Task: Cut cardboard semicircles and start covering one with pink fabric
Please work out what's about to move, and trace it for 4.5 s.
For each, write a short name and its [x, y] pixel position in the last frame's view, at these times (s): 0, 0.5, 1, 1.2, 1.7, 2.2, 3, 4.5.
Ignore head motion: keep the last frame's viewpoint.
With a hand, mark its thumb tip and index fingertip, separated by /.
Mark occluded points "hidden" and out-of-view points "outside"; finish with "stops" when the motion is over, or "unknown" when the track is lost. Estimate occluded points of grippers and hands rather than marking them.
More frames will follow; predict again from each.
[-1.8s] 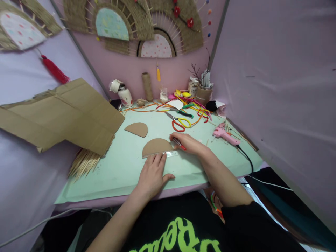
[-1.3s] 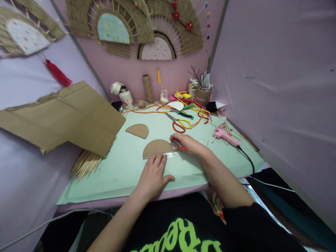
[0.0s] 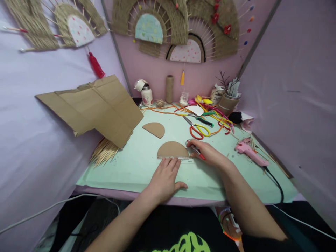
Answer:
red pen: [196, 150] [192, 166] [188, 169] stops
left hand: [188, 185]/[181, 160] [190, 185]/[183, 160] [183, 182]/[178, 165] [180, 178]/[178, 165] [171, 167]/[176, 162] [171, 165]/[174, 161] stops
right hand: [192, 154]/[188, 148] [186, 161]/[178, 157] [186, 163]/[179, 160] stops

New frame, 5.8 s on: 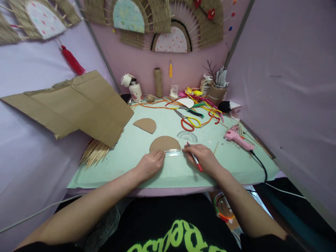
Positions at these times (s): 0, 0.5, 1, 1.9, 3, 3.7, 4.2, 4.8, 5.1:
red pen: [195, 157] [195, 157] [195, 157] [173, 136] [171, 138] [171, 139] [171, 139] [171, 139] [181, 131]
right hand: [188, 152]/[184, 152] [189, 153]/[184, 152] [190, 153]/[184, 152] [166, 138]/[167, 143] [166, 141]/[169, 144] [166, 141]/[169, 145] [166, 141]/[169, 144] [166, 141]/[168, 145] [173, 132]/[175, 138]

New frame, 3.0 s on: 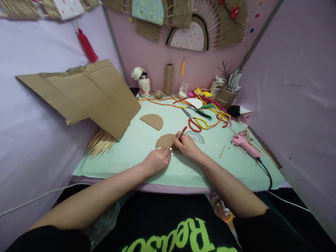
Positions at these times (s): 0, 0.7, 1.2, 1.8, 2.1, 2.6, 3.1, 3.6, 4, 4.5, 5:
clear plastic ruler: [171, 150] [171, 150] [171, 151] [171, 151] [172, 151] [171, 144] [168, 134] [168, 135] [172, 132] [162, 127] [157, 129]
red pen: [180, 137] [179, 137] [179, 137] [180, 137] [192, 131] [193, 137] [190, 143] [190, 142] [205, 134] [206, 138] [205, 138]
left hand: [167, 154]/[170, 153] [166, 154]/[169, 153] [167, 154]/[168, 155] [167, 154]/[169, 154] [167, 154]/[170, 154] [164, 147]/[169, 145] [164, 132]/[165, 131] [163, 133]/[164, 132] [159, 130]/[161, 131] [154, 129]/[155, 131] [149, 128]/[151, 131]
right hand: [174, 138]/[177, 142] [174, 138]/[176, 142] [174, 138]/[176, 142] [174, 139]/[176, 143] [183, 130]/[184, 136] [183, 133]/[183, 136] [176, 147]/[181, 144] [177, 146]/[181, 143] [194, 127]/[197, 128] [197, 139]/[202, 135] [197, 141]/[202, 135]

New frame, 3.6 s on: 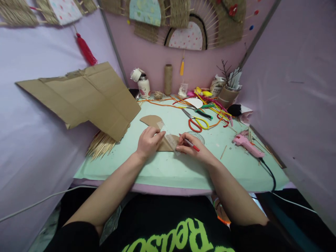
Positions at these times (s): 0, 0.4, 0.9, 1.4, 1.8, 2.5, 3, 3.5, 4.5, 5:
clear plastic ruler: [167, 137] [171, 133] [161, 128] [157, 130] [156, 128] [155, 131] stops
red pen: [190, 143] [205, 134] [206, 139] [205, 138] [203, 140] [183, 144] stops
clear plastic protractor: [196, 137] [196, 137] [193, 137] [193, 137] [186, 137] [169, 145] stops
left hand: [163, 134]/[164, 134] [158, 132]/[161, 133] [153, 130]/[155, 132] [149, 130]/[151, 132] [148, 130]/[151, 133] [166, 145]/[166, 134] [168, 153]/[169, 139] stops
right hand: [176, 147]/[181, 144] [193, 128]/[196, 129] [197, 140]/[202, 136] [198, 142]/[203, 136] [192, 142]/[199, 135] [177, 151]/[179, 144] stops

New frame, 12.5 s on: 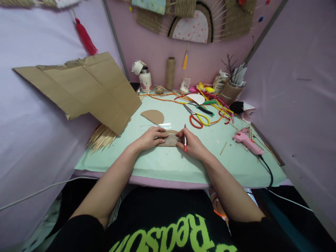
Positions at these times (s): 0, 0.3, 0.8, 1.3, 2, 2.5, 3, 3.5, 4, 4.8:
red pen: [185, 139] [185, 138] [185, 138] [185, 139] [185, 139] [186, 138] [206, 133] [189, 141] [186, 144] [185, 144]
left hand: [164, 141]/[169, 136] [164, 141]/[169, 136] [166, 138]/[168, 140] [170, 141]/[168, 145] [170, 138]/[171, 140] [172, 140]/[176, 140] [173, 138]/[176, 138] [172, 140]/[175, 140] stops
right hand: [179, 144]/[180, 138] [178, 144]/[180, 138] [179, 144]/[180, 138] [179, 144]/[180, 138] [178, 144]/[180, 138] [181, 141]/[183, 136] [198, 123]/[191, 125] [177, 142]/[180, 144] [175, 143]/[178, 147] [175, 144]/[178, 147]

